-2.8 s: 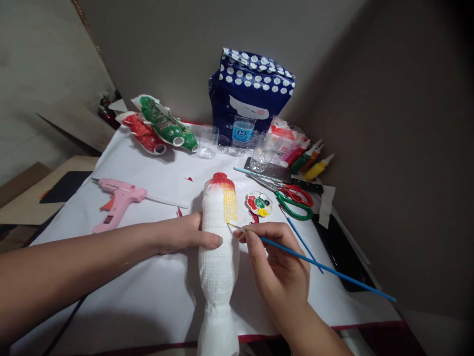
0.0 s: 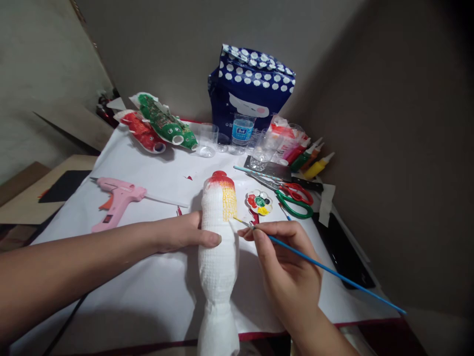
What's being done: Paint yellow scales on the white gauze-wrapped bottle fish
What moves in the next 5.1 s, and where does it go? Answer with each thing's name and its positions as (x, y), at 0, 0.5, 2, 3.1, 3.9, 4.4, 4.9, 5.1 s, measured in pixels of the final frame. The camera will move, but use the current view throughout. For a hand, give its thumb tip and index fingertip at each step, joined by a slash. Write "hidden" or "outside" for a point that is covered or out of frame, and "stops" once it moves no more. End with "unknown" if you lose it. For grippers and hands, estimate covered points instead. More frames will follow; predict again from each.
blue paintbrush: (318, 264) (312, 261) (311, 261) (312, 261) (312, 261) (313, 263) (352, 237) (320, 220)
right hand: (256, 233)/(255, 234) (253, 231)/(251, 236) (252, 231)/(250, 235) (252, 233)/(251, 237) (253, 232)/(252, 236) (253, 232)/(251, 237) (284, 213)/(287, 218) (278, 207)/(280, 214)

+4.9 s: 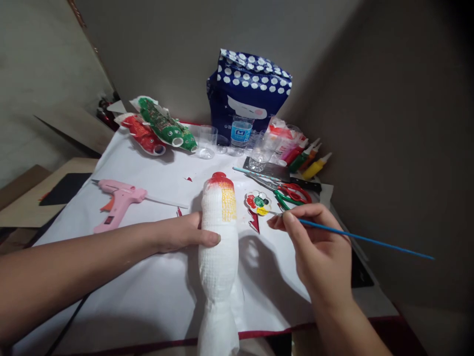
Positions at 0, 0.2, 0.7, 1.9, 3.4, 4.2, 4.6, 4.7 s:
blue paintbrush: (347, 234) (317, 219) (300, 213) (305, 249) stops
right hand: (281, 212)/(284, 217) (276, 207)/(279, 213) (272, 210)/(274, 216) (256, 227)/(256, 233) stops

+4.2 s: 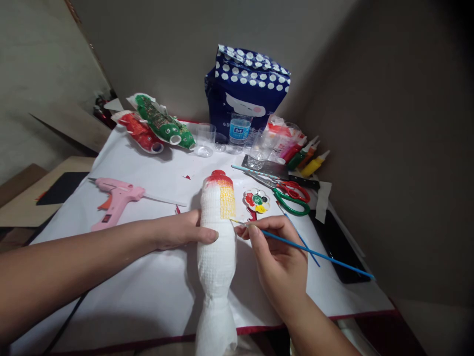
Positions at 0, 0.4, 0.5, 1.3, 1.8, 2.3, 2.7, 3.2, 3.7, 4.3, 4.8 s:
blue paintbrush: (302, 248) (306, 249) (304, 248) (303, 249) (333, 249) (306, 214) (298, 213) (308, 215) (314, 244) (303, 243) (302, 244)
left hand: (220, 239)/(241, 224) (219, 240)/(239, 225) (219, 240)/(238, 225) (220, 239)/(239, 225) (219, 240)/(235, 228) (218, 240)/(235, 225) (221, 239)/(233, 230) (220, 238)/(232, 230) (220, 238)/(234, 230) (219, 240)/(233, 229) (220, 239)/(237, 227)
right hand: (251, 225)/(252, 231) (253, 225)/(253, 230) (253, 226)/(252, 230) (253, 228)/(251, 232) (272, 220)/(273, 225) (274, 206)/(274, 211) (271, 209)/(271, 212) (274, 208)/(274, 212) (261, 224)/(260, 228) (255, 223)/(255, 228) (254, 225)/(253, 228)

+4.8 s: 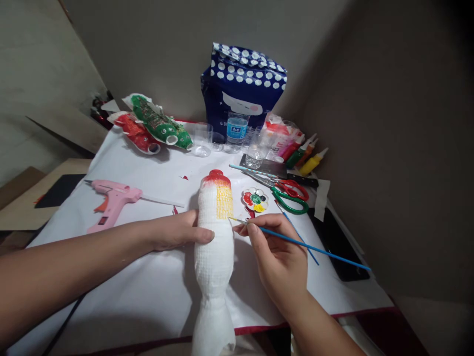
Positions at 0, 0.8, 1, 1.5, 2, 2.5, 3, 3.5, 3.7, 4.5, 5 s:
blue paintbrush: (299, 243) (303, 244) (300, 243) (300, 244) (299, 244) (301, 243) (305, 244) (308, 208) (298, 211) (293, 212) (305, 214)
right hand: (251, 225)/(250, 228) (252, 224)/(252, 228) (250, 223)/(250, 228) (249, 226)/(249, 231) (250, 225)/(250, 230) (252, 225)/(251, 230) (256, 224)/(255, 229) (274, 203)/(274, 208) (269, 208)/(269, 212) (268, 209)/(266, 212) (272, 207)/(271, 211)

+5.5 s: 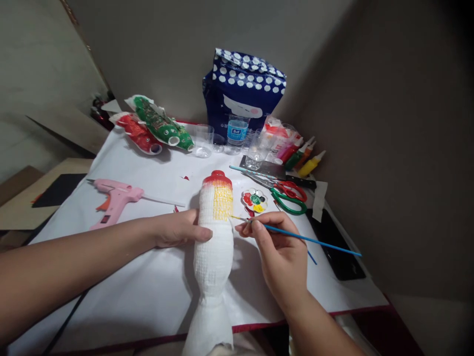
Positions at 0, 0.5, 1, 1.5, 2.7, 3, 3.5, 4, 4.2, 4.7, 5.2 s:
blue paintbrush: (295, 235) (294, 239) (294, 239) (295, 241) (295, 240) (295, 240) (296, 241) (295, 241) (295, 241) (295, 241) (337, 223)
right hand: (254, 219)/(255, 224) (251, 223)/(252, 228) (250, 224)/(251, 229) (250, 226)/(250, 230) (251, 226)/(250, 230) (250, 225)/(250, 230) (251, 225)/(250, 229) (251, 223)/(249, 228) (249, 224)/(249, 229) (250, 224)/(249, 229) (278, 205)/(278, 208)

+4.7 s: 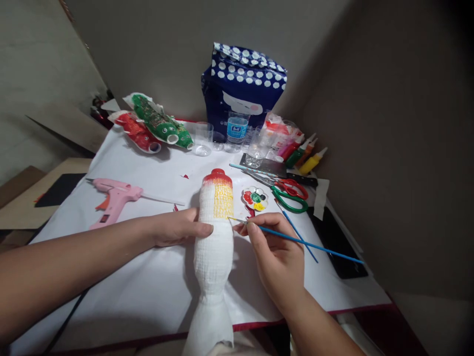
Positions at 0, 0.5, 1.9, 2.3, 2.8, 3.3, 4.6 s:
blue paintbrush: (296, 240) (340, 222) (289, 206) (325, 235) (294, 248) stops
right hand: (250, 223)/(249, 228) (279, 203)/(279, 206) (266, 204)/(266, 208) (269, 213)/(271, 215) (250, 227)/(252, 230) stops

